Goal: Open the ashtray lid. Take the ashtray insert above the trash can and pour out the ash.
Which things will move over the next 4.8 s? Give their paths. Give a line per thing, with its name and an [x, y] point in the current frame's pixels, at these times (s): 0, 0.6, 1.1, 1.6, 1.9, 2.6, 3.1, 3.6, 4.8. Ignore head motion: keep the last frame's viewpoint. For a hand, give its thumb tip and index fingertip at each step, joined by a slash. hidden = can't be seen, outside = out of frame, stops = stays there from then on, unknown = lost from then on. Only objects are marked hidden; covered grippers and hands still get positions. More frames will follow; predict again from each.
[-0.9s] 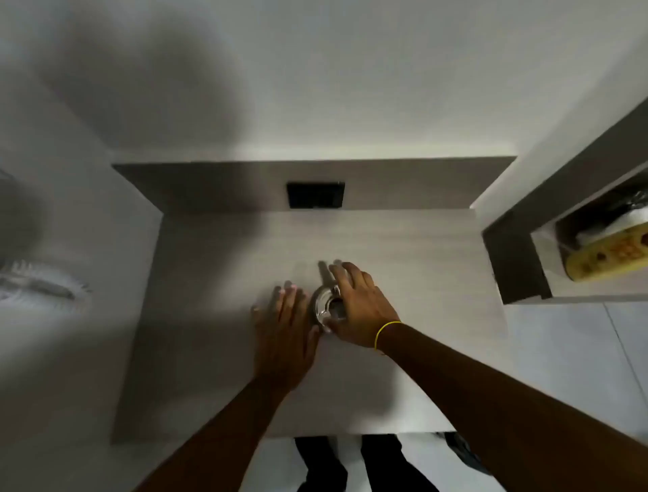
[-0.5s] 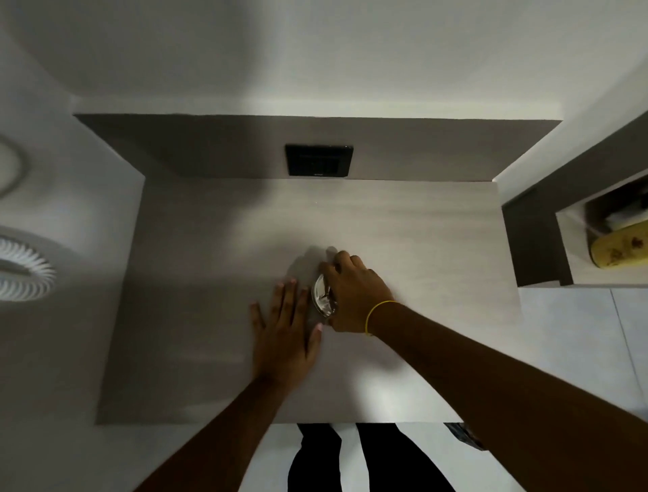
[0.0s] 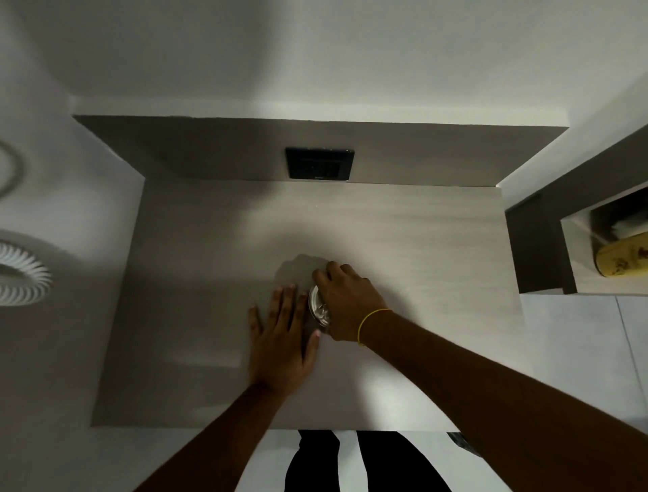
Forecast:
round metal ashtray lid with center hole: [329, 305] [337, 303] [407, 303] [420, 306] stops
round metal ashtray bowl (insert): hidden hidden [337, 304] [337, 305] [350, 298] [625, 434] [583, 451] [511, 414] [496, 406]
left hand: [315, 329]/[298, 295] [315, 328]/[298, 292] [315, 327]/[298, 292] [314, 326]/[297, 292] [307, 334]/[297, 294] [502, 440]/[542, 409] [491, 431]/[538, 412] [494, 429]/[541, 411] [491, 429]/[534, 412]
right hand: [323, 332]/[319, 275] [335, 332]/[329, 273] [399, 328]/[409, 274] [359, 301]/[358, 278] [381, 297]/[368, 280] [620, 464]/outside [568, 462]/[609, 429] [516, 431]/[518, 397] [504, 417]/[496, 391]

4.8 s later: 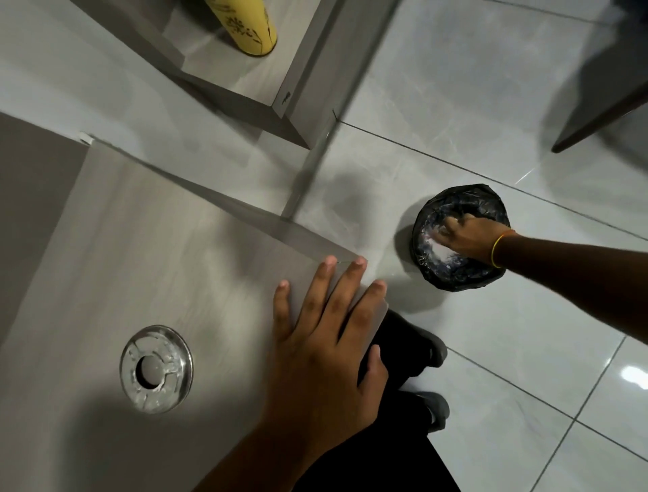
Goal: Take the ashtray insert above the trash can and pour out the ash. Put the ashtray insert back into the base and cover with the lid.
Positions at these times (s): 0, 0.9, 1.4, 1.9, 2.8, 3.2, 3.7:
round metal ashtray lid with center hole: [156, 369] [156, 369] [156, 369] [156, 369] [78, 422] [74, 471] [86, 460]
round metal ashtray bowl (insert): [446, 235] [246, 283] [76, 454] [93, 450] [40, 491] hidden hidden
left hand: [372, 350]/[373, 282] [368, 328]/[358, 274] outside outside [133, 475]/[84, 468] [127, 483]/[84, 471] [135, 479]/[88, 465]
right hand: [458, 236]/[429, 225] [276, 250]/[252, 222] [57, 414]/[80, 415] [90, 416]/[95, 415] outside/[25, 406] outside/[38, 460] outside/[52, 458]

